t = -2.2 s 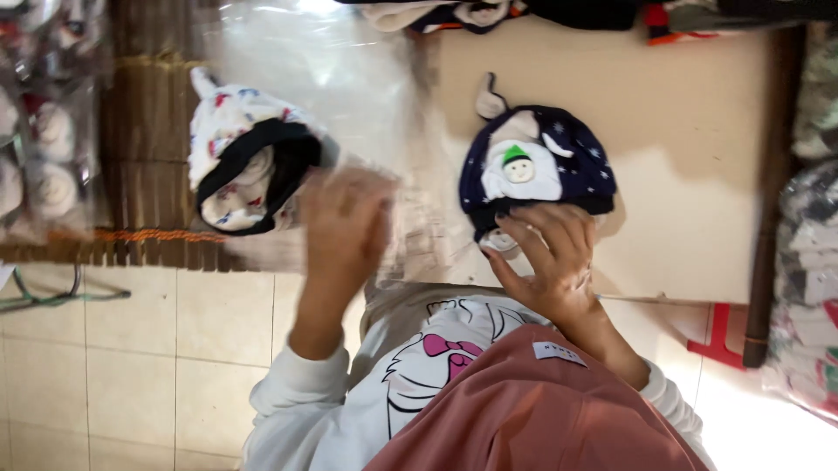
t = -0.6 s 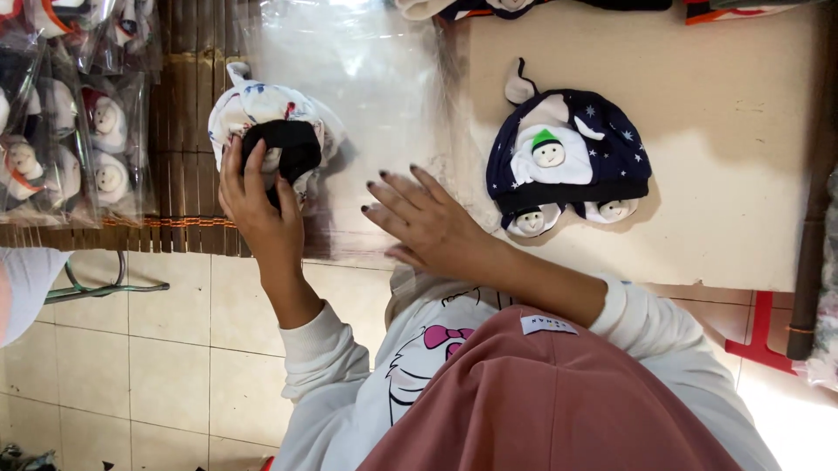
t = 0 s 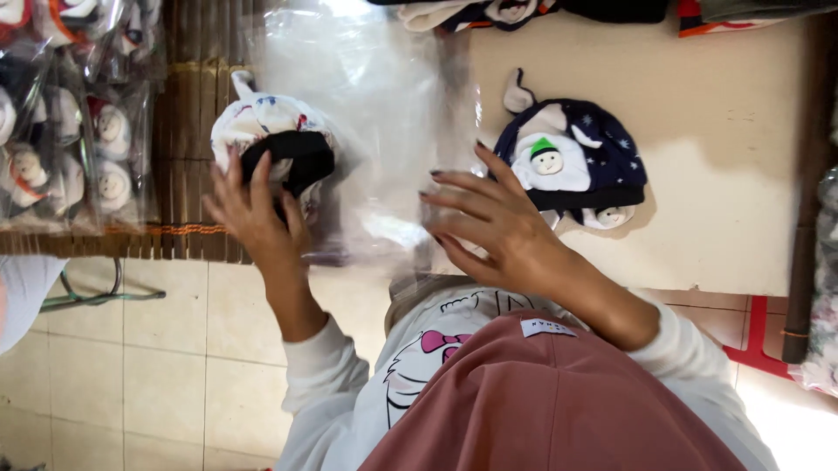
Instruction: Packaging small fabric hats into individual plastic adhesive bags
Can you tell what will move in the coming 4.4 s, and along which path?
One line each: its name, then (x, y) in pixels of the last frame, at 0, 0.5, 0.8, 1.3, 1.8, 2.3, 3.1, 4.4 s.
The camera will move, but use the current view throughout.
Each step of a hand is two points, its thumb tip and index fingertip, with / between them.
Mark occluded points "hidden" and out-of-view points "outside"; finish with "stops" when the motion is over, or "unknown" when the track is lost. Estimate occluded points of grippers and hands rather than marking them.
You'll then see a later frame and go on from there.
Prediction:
navy star-print hat with snowman booties: (571, 160) (556, 164) (552, 160) (645, 140) (669, 109) (726, 182) (581, 240) (618, 216)
clear plastic adhesive bag: (386, 144) (417, 155) (423, 157) (510, 150) (519, 135) (512, 133) (548, 129) (583, 111)
left hand: (290, 189)/(274, 154) (480, 274)/(468, 209) (463, 287)/(468, 222) (557, 233)/(551, 178) (535, 254)/(536, 199) (521, 206)/(537, 186) (522, 188)/(551, 150) (560, 212)/(521, 143)
right hand: (433, 232)/(427, 230) (587, 168)/(639, 168) (579, 175)/(620, 146) (650, 166)/(655, 132) (683, 170)/(700, 130) (761, 235)/(768, 205) (622, 277)/(613, 244) (658, 228)/(670, 204)

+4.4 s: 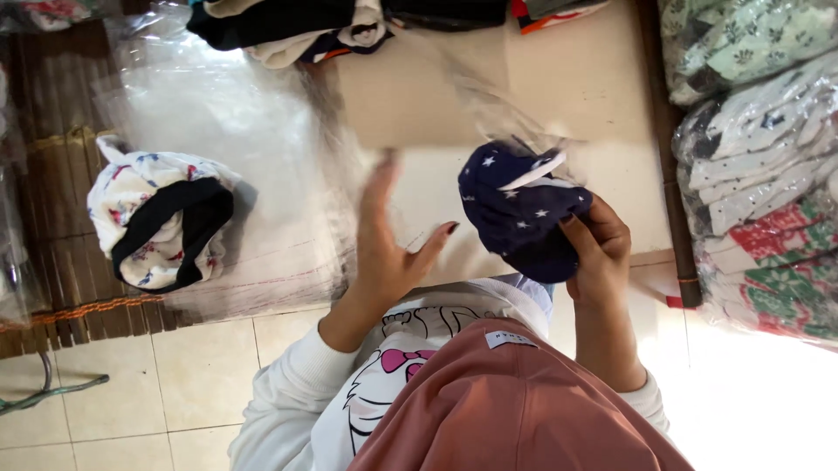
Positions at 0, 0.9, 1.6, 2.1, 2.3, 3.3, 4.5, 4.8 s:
navy star-print hat with snowman booties: (524, 209) (535, 230) (486, 177) (488, 185) (476, 179) (477, 185) (466, 161) (473, 174)
clear plastic adhesive bag: (471, 118) (433, 131) (439, 129) (445, 130) (448, 134) (475, 140) (466, 129) (481, 148)
left hand: (458, 222)/(401, 166) (442, 192)/(452, 180) (434, 216)/(436, 184) (429, 236)/(387, 177) (446, 242)/(431, 197) (416, 243)/(435, 217) (443, 228)/(432, 204) (428, 229)/(421, 211)
right hand: (559, 215)/(563, 191) (573, 238)/(561, 218) (505, 220)/(553, 164) (549, 212)/(575, 191) (536, 200)/(557, 174) (540, 225)/(540, 203) (505, 218)/(517, 183) (496, 234)/(520, 203)

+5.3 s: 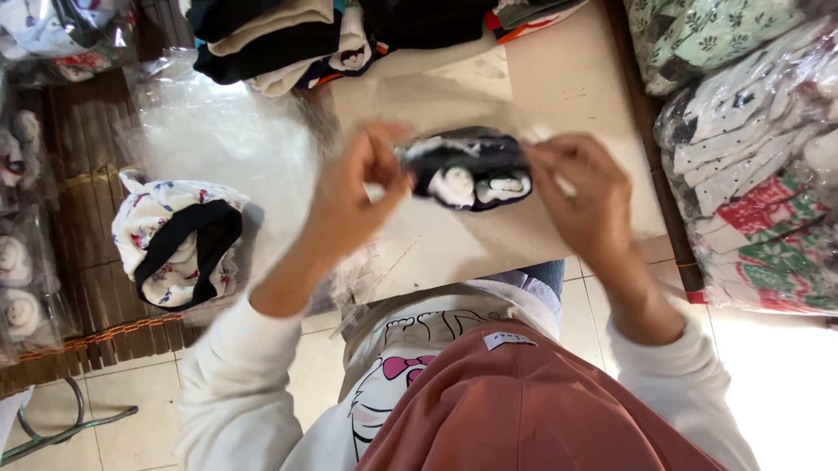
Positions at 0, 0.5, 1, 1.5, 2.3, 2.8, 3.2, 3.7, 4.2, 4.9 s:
navy star-print hat with snowman booties: (467, 169) (467, 128) (464, 131) (467, 122) (466, 150) stops
left hand: (408, 179)/(406, 135) (402, 268)/(409, 243) (403, 218)/(403, 209) (392, 199)/(395, 194) (384, 240)/(397, 220) (464, 182)/(447, 123) stops
right hand: (532, 154)/(527, 150) (539, 243)/(523, 214) (548, 191)/(544, 193) (562, 181)/(558, 174) (572, 216)/(567, 197) (474, 176)/(486, 120) (471, 178)/(485, 121) (470, 179)/(483, 121) stops

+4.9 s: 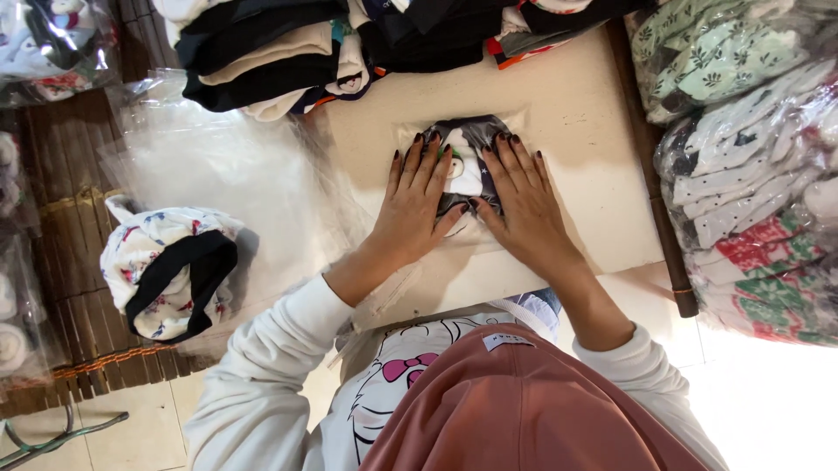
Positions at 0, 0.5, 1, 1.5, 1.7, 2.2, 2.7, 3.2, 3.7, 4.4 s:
navy star-print hat with snowman booties: (467, 170) (470, 169) (546, 126) (465, 138) (319, 241) (11, 162) outside hidden hidden hidden
clear plastic adhesive bag: (467, 177) (469, 174) (555, 134) (492, 119) (344, 246) (77, 165) outside hidden hidden hidden
clear plastic adhesive bag: hidden hidden hidden hidden hidden hidden hidden hidden (266, 211) (441, 181)
left hand: (466, 205)/(450, 148) (399, 182)/(389, 166) (359, 197)/(380, 133) (253, 344)/(271, 285) (227, 350)/(307, 273) (18, 231)/(58, 192) outside (132, 209)/(83, 167) (219, 263)/(174, 228) (412, 271)/(387, 220)
right hand: (476, 199)/(484, 147) (446, 259)/(440, 188) (567, 161)/(582, 111) (532, 170)/(520, 158) (372, 300)/(343, 287) (437, 267)/(423, 229) (476, 249)/(471, 220) (407, 269)/(391, 239) (295, 280)/(283, 272) (533, 206)/(514, 196)

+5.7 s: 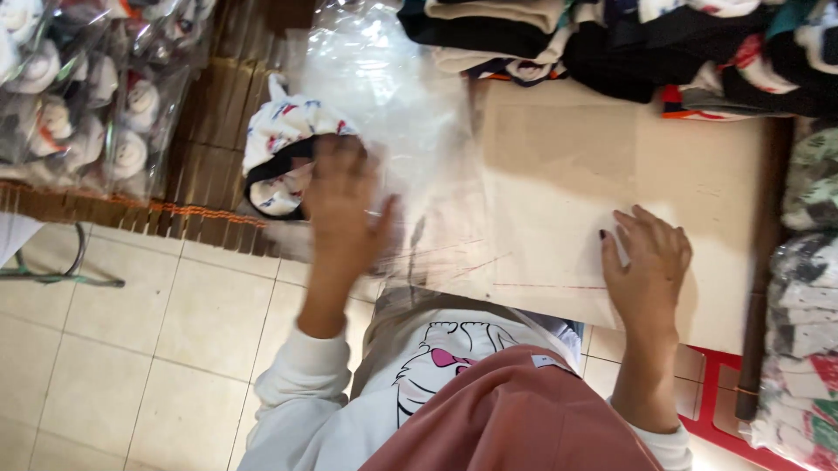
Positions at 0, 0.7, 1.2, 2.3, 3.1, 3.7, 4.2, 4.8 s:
white printed hat with ears and black brim: outside outside outside outside (547, 195) (553, 195) (558, 190) (570, 192)
white printed bootie with black cuff: hidden hidden outside hidden (586, 198) (646, 233) (579, 235) (604, 240)
left hand: (400, 200)/(386, 169) (363, 155)/(340, 88) outside outside (519, 218)/(542, 196) (551, 195)/(550, 185) (552, 202)/(554, 193) (498, 240)/(507, 173)
right hand: (605, 238)/(614, 218) (606, 227)/(609, 210) (593, 243)/(594, 228) (618, 249)/(620, 235) (569, 231)/(575, 212) (608, 250)/(623, 250) (564, 243)/(559, 238) (516, 213)/(520, 190)

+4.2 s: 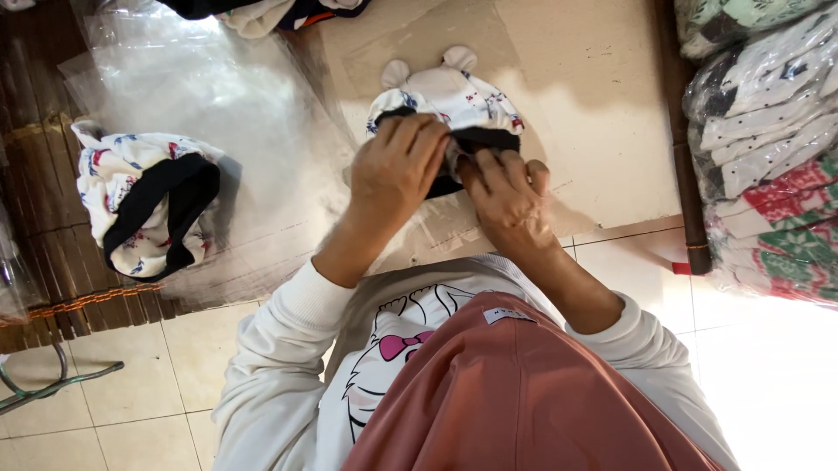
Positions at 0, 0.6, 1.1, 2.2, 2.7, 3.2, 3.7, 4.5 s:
clear plastic adhesive bag: (439, 131) (439, 131) (439, 131) (439, 131) (439, 131) (428, 140) (434, 150) (455, 118)
white printed hat with ears and black brim: (443, 120) (455, 117) (457, 120) (451, 126) (429, 139) (509, 117) (681, 144) (506, 241)
white printed bootie with black cuff: (482, 164) (503, 163) (503, 163) (486, 181) hidden hidden hidden hidden
white printed bootie with black cuff: (393, 115) (407, 128) (570, 125) (442, 190) hidden hidden hidden hidden
left hand: (445, 135)/(443, 124) (418, 195)/(381, 126) (436, 151)/(423, 146) (398, 187)/(434, 156) (432, 181)/(441, 152) (495, 257)/(486, 199) (444, 238)/(445, 224) (475, 200)/(427, 131)
right hand: (476, 174)/(471, 169) (409, 167)/(399, 142) (533, 159)/(560, 165) (483, 143)/(528, 137) (448, 202)/(443, 153) (551, 149)/(559, 131) (701, 196)/(724, 181) (558, 256)/(557, 241)

